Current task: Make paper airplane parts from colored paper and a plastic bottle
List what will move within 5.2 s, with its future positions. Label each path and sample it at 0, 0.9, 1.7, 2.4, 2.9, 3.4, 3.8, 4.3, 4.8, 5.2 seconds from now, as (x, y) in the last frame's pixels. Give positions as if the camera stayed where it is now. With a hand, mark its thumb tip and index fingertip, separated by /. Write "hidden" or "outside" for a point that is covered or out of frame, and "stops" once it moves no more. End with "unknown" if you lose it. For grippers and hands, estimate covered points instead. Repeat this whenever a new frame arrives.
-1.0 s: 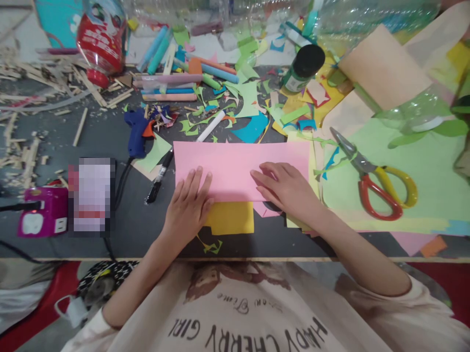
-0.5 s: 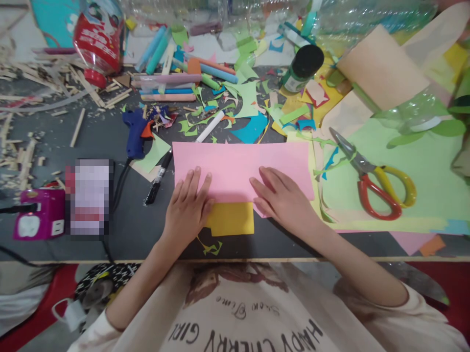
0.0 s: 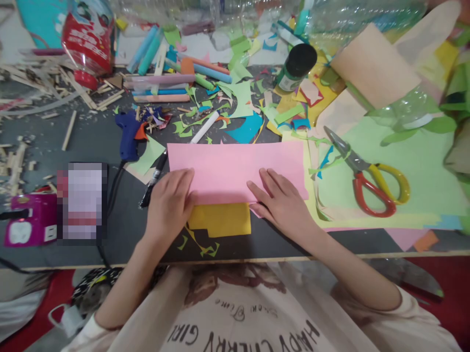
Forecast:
left hand: (193, 190)/(193, 173) (170, 175)/(170, 174) (201, 202)/(206, 181) (205, 201)/(205, 175) (206, 200)/(204, 174) (212, 202)/(203, 174) (208, 200)/(203, 174) (209, 200)/(202, 174) (205, 200)/(210, 178) (228, 224)/(228, 203)
right hand: (250, 205)/(248, 184) (250, 204)/(246, 183) (251, 204)/(247, 184) (252, 204)/(248, 185) (252, 203)/(249, 185) (240, 217)/(233, 197) (228, 226)/(219, 204) (255, 222)/(252, 203) (289, 221)/(287, 200) (288, 220)/(288, 202)

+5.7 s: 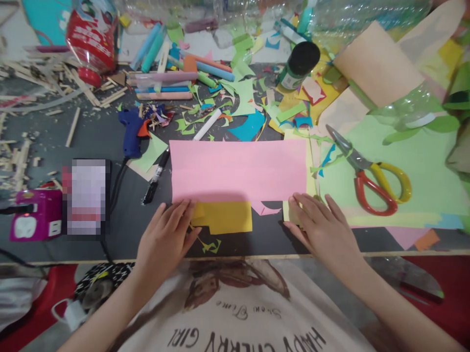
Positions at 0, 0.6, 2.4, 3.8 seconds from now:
pink paper sheet: (239, 171) (239, 171) (265, 167) (270, 149)
left hand: (197, 226)/(199, 200) (190, 226)/(190, 202) (228, 152)/(222, 128) (269, 172)/(244, 127)
right hand: (289, 218)/(288, 199) (311, 215)/(303, 196) (283, 163)/(282, 164) (289, 141)/(257, 155)

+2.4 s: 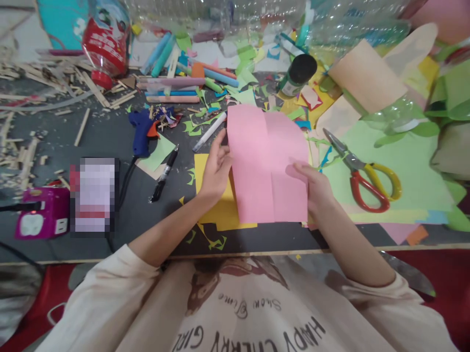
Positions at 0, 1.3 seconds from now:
pink paper sheet: (269, 166) (274, 149)
left hand: (235, 151)/(227, 130) (274, 170)/(250, 129)
right hand: (286, 162)/(284, 164) (291, 142)/(260, 155)

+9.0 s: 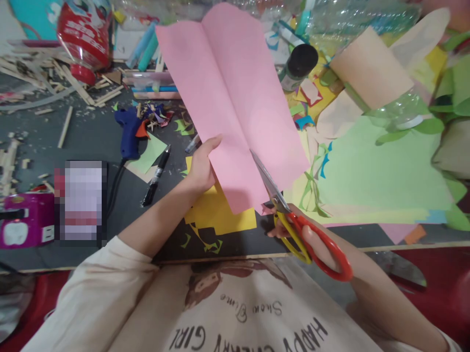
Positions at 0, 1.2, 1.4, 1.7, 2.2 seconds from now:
pink paper sheet: (237, 110) (244, 114) (245, 115) (252, 122) (257, 122)
scissors with red and yellow handles: (292, 217) (284, 209) (285, 212) (293, 217) (292, 211)
left hand: (218, 136)/(228, 140) (224, 142)/(232, 144) (220, 141)/(228, 139) (219, 139)/(228, 139) (224, 145)/(233, 145)
right hand: (295, 228)/(274, 231) (284, 218)/(269, 220) (286, 219)/(276, 224) (296, 225)/(282, 230) (300, 216)/(280, 227)

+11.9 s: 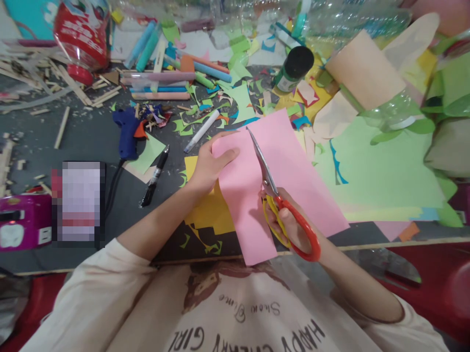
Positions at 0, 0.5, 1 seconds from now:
scissors with red and yellow handles: (277, 198) (324, 176) (345, 162)
left hand: (240, 150)/(239, 136) (227, 139)/(215, 116) (252, 171)/(259, 166)
right hand: (280, 207)/(260, 202) (314, 186)/(313, 166) (343, 169)/(343, 160)

